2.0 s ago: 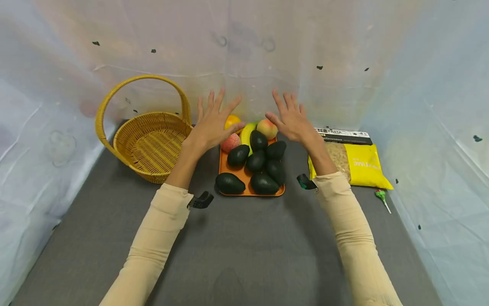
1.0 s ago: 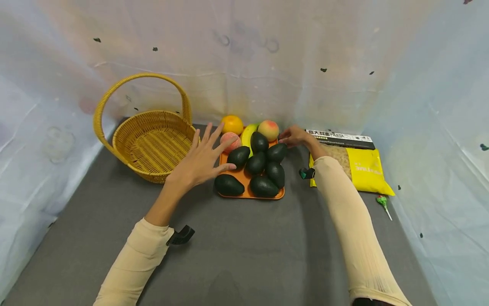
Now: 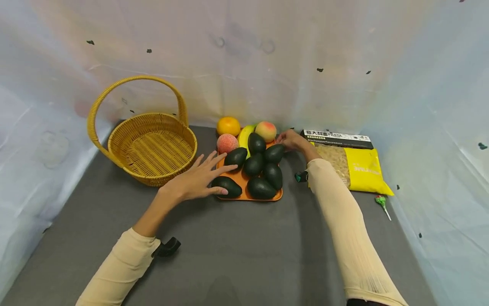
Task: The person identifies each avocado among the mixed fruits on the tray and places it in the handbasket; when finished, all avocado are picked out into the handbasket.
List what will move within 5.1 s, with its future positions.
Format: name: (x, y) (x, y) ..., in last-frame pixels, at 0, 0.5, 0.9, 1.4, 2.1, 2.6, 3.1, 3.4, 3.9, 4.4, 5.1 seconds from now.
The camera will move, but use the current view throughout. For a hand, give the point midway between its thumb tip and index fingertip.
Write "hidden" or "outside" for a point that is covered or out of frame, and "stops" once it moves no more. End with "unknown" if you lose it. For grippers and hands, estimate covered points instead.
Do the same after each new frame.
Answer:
dark green avocado: (227, 187) (227, 187) (227, 187) (225, 181) (216, 165) (185, 139) (164, 124) (153, 120) (142, 130) (141, 138) (140, 141)
left hand: (229, 180) (225, 187) (223, 188) (222, 182) (212, 168) (182, 142) (160, 128) (151, 124) (141, 132) (137, 141) (133, 141)

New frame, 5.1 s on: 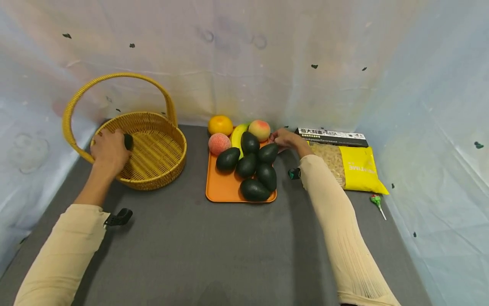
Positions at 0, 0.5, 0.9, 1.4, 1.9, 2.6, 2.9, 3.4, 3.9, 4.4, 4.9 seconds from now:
dark green avocado: (125, 142) (121, 137) (119, 143) (149, 153) (162, 155) (146, 145) stops
yellow wicker handbasket: (138, 148) (138, 148) (138, 148) (144, 145) (149, 144) stops
left hand: (118, 143) (115, 137) (167, 167) (181, 167) (188, 165) (223, 161) (228, 166) (231, 164) (230, 160) (232, 161) (226, 157)

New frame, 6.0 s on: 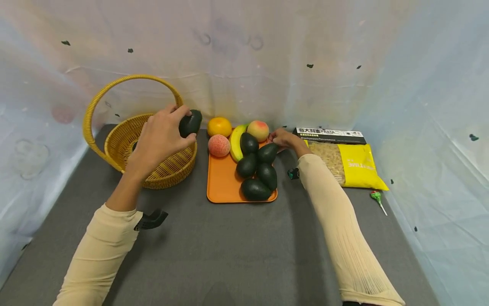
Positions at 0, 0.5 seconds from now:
dark green avocado: (189, 123) (163, 114)
left hand: (187, 125) (163, 112)

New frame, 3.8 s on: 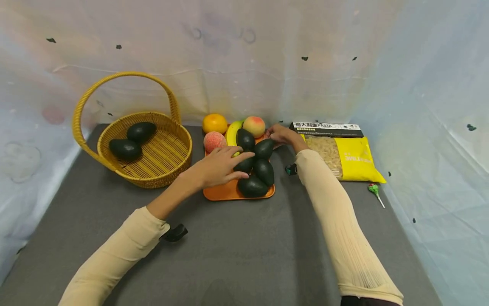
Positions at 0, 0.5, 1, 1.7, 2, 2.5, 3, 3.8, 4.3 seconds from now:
dark green avocado: (253, 186) (253, 186) (254, 186) (246, 173) (236, 167) (222, 156) (201, 138) (165, 114) (156, 117)
left hand: (247, 165) (253, 190) (252, 193) (243, 178) (230, 172) (219, 159) (196, 143) (163, 114) (152, 117)

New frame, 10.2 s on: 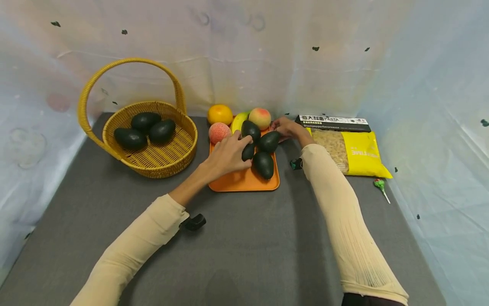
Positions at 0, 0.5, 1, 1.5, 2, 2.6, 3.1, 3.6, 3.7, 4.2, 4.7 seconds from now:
dark green avocado: (247, 150) (247, 148) (243, 142) (229, 133) (181, 119) (155, 133) (146, 150) (147, 154) (147, 154) (147, 154) (156, 153)
left hand: (247, 152) (248, 147) (248, 143) (234, 131) (182, 117) (154, 131) (147, 150) (148, 152) (147, 153) (147, 152) (157, 143)

